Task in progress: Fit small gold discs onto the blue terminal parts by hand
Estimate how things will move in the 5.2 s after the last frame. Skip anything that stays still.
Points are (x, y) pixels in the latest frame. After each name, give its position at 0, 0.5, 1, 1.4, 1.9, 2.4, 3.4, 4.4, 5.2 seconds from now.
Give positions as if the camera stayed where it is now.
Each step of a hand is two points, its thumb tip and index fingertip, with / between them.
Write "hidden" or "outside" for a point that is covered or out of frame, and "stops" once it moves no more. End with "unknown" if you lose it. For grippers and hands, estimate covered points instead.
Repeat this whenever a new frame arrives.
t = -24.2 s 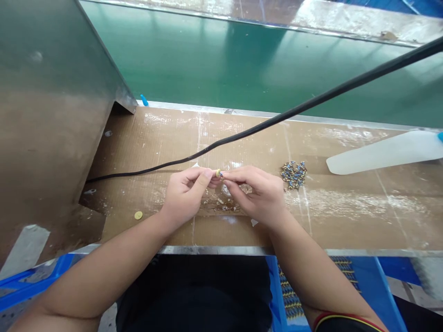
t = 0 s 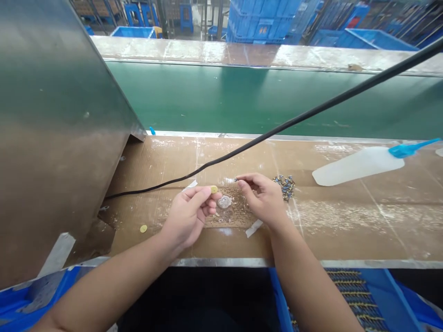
small gold disc: (214, 189) (212, 183) (211, 184) (211, 184) (212, 185) (213, 183) (214, 185) (219, 185) (221, 196)
blue terminal part: (236, 180) (229, 196) (226, 202) (225, 202) (224, 202) (226, 202) (220, 189) (222, 188) (221, 203)
left hand: (219, 188)/(215, 192) (216, 183)/(213, 184) (214, 183)/(211, 186) (212, 184)/(210, 185) (213, 184)/(212, 185) (212, 184)/(210, 184) (216, 185)/(213, 189) (218, 191)/(218, 190) (219, 199)/(219, 200)
right hand: (241, 181)/(236, 182) (237, 194)/(231, 198) (232, 200)/(229, 205) (232, 201)/(227, 206) (232, 201)/(228, 206) (235, 201)/(230, 206) (223, 196)/(222, 193) (228, 192)/(221, 191) (223, 199)/(219, 198)

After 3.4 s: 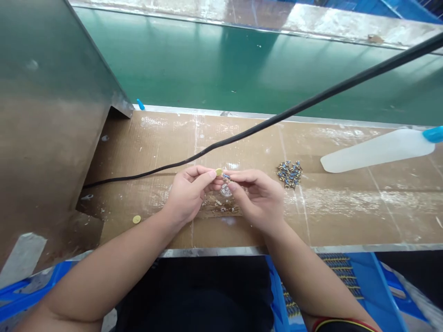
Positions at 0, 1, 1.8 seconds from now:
small gold disc: (219, 172) (224, 172) (228, 185)
blue terminal part: (226, 176) (229, 176) (228, 193)
left hand: (223, 172)/(217, 176) (223, 179)/(223, 177) (225, 188)/(226, 190)

